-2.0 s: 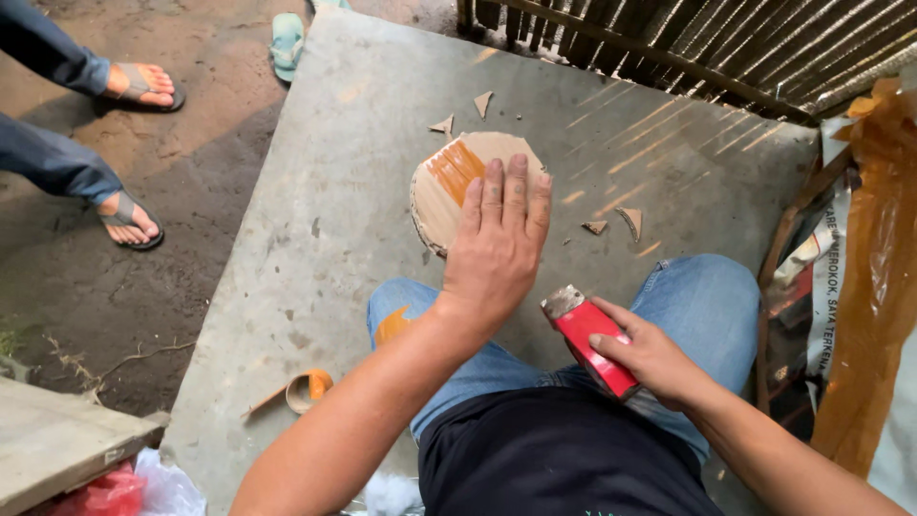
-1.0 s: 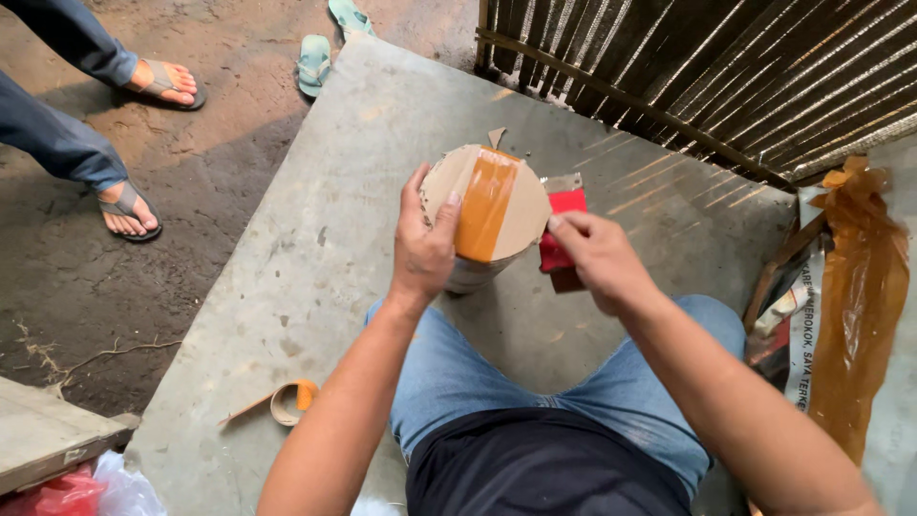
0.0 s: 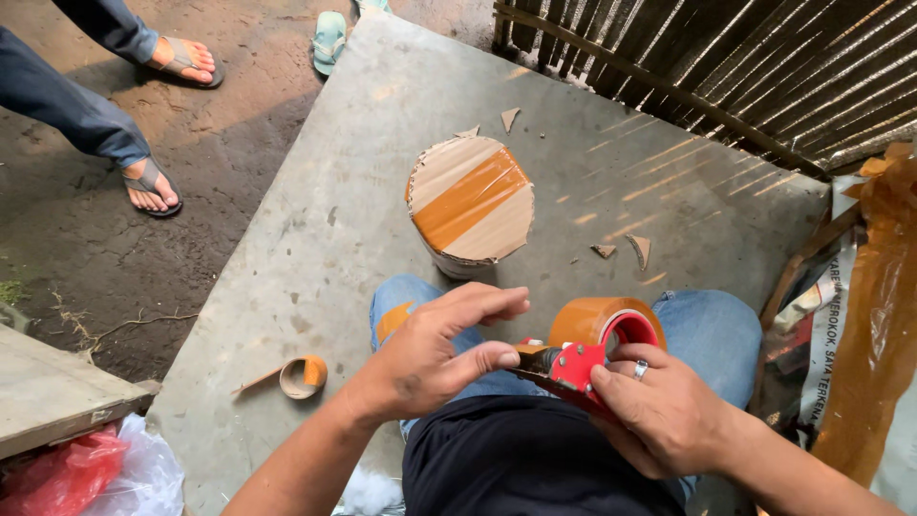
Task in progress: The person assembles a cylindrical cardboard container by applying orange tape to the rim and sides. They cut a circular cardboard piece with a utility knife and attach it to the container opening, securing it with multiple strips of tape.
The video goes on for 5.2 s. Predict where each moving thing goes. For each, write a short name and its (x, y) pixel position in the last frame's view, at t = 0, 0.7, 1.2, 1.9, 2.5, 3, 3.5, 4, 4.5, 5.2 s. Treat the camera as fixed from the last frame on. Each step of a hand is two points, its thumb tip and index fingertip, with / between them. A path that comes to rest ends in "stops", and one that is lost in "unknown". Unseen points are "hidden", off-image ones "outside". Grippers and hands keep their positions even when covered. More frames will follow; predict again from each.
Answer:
red tape dispenser: (590, 351) (555, 365) (569, 312) (556, 316) (557, 310) (557, 312) (561, 312) (564, 313) (564, 310) (585, 302)
left hand: (510, 356)/(520, 304) (498, 261)/(499, 263) (435, 92)/(427, 107) (446, 137)/(440, 151) (415, 129)/(429, 120) (429, 158)/(446, 130) (474, 308)/(490, 171) (499, 257)/(533, 200) (534, 253)/(530, 176) (535, 244)/(533, 171)
right hand: (600, 418)/(591, 375) (567, 411)/(570, 314) (578, 335)/(573, 265) (565, 338)/(565, 266) (564, 332)/(565, 263) (565, 335)/(569, 265) (566, 336)/(567, 267) (574, 338)/(574, 271) (571, 323)/(572, 264) (578, 297)/(572, 251)

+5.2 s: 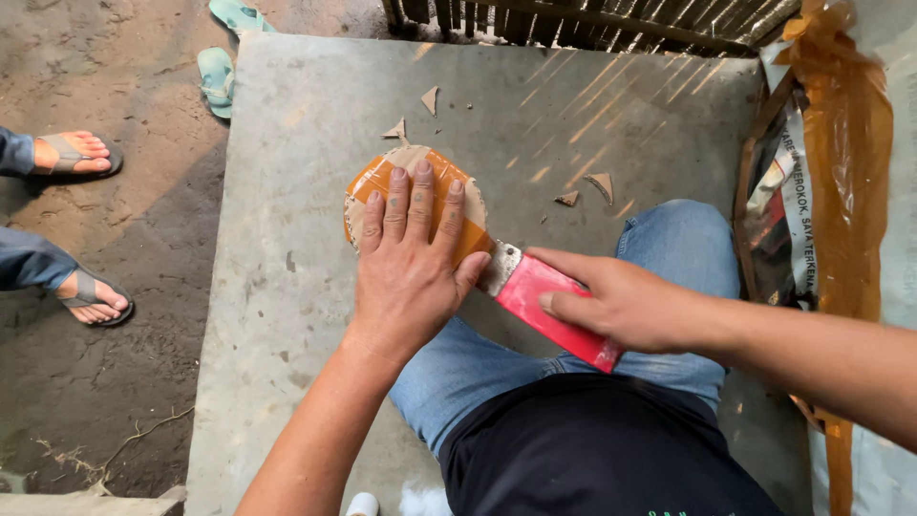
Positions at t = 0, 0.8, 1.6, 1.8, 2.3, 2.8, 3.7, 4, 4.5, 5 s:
red tape dispenser: (550, 304) (579, 354) (591, 311) (592, 316) (587, 308) (560, 333) (530, 275) (525, 277) stops
left hand: (484, 259)/(455, 187) (483, 247)/(423, 200) (485, 361)/(470, 294) (522, 391)/(525, 334) (526, 376)/(522, 339) (485, 256)/(480, 259) (373, 142)/(367, 150) (375, 145)/(368, 158) (378, 155)/(369, 163) (383, 175)/(382, 181)
right hand: (540, 306)/(522, 251) (575, 351)/(558, 305) (608, 368)/(603, 332) (616, 373)/(596, 367) (597, 370)/(586, 346) (583, 379)/(560, 279) (537, 283)/(506, 221) (528, 293)/(501, 219) (527, 295)/(505, 222) (530, 302)/(511, 228)

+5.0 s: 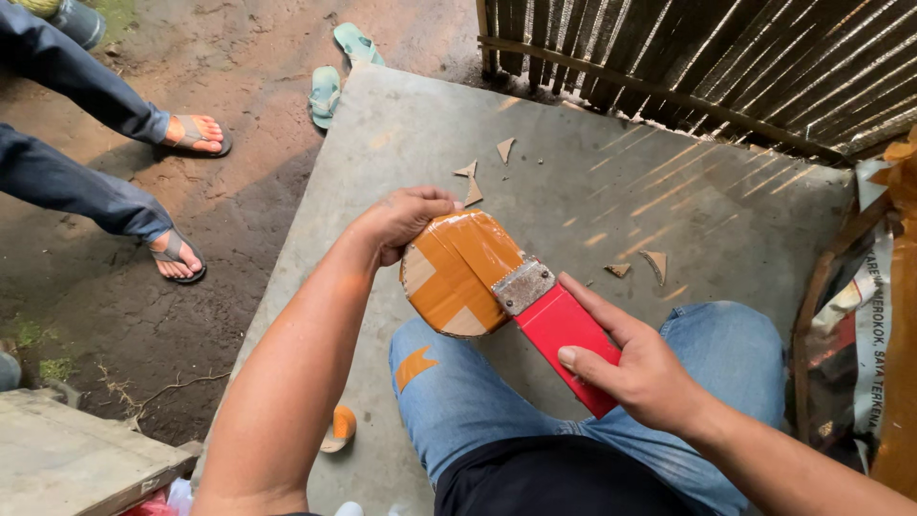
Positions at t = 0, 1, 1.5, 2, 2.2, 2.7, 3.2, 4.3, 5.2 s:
red tape dispenser: (563, 335) (564, 326) (569, 330) (628, 389) (611, 376) (616, 369) (619, 394) (627, 414) (599, 425)
left hand: (458, 206)/(455, 211) (478, 250)/(486, 206) (492, 357)/(512, 219) (496, 343)/(519, 227) (495, 342)/(527, 237) (494, 327)/(532, 275) (513, 326)/(526, 283) (504, 319)/(505, 257) (544, 345)/(554, 339)
right hand: (565, 355)/(563, 282) (571, 359)/(569, 284) (565, 350)/(563, 277) (626, 409)/(609, 334) (605, 389)/(587, 327) (599, 372)/(574, 331) (627, 375)/(614, 336) (640, 433)/(657, 383) (619, 440)/(629, 381)

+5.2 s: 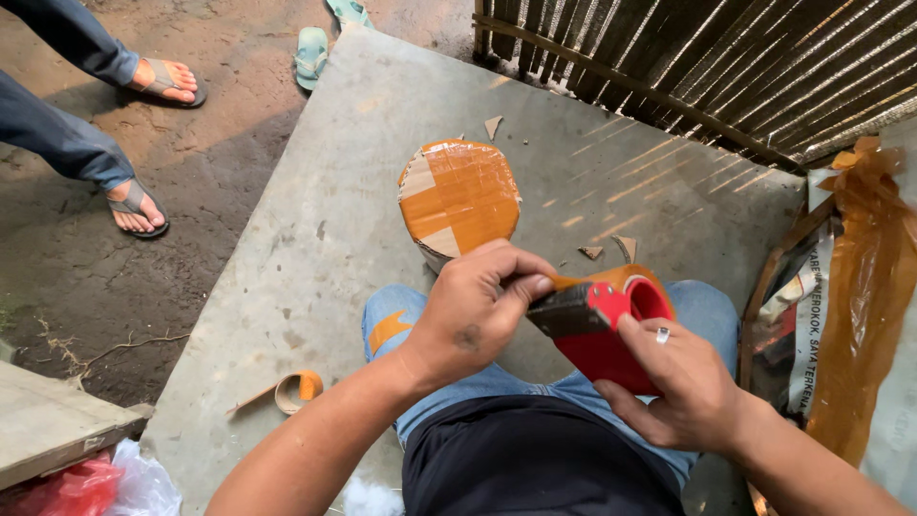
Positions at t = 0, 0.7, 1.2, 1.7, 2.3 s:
red tape dispenser: (605, 324) (630, 289) (587, 277) (562, 302) (562, 302)
short strip of orange tape: hidden (586, 249) (537, 210) (602, 193) (535, 174)
left hand: (539, 283)/(549, 278) (571, 275)/(588, 252) (537, 171)/(527, 171) (602, 183)/(591, 182) (520, 147)/(518, 143)
right hand: (602, 382)/(617, 318) (605, 336)/(619, 281) (557, 294)/(574, 253) (579, 238)/(582, 229) (537, 194)/(537, 218)

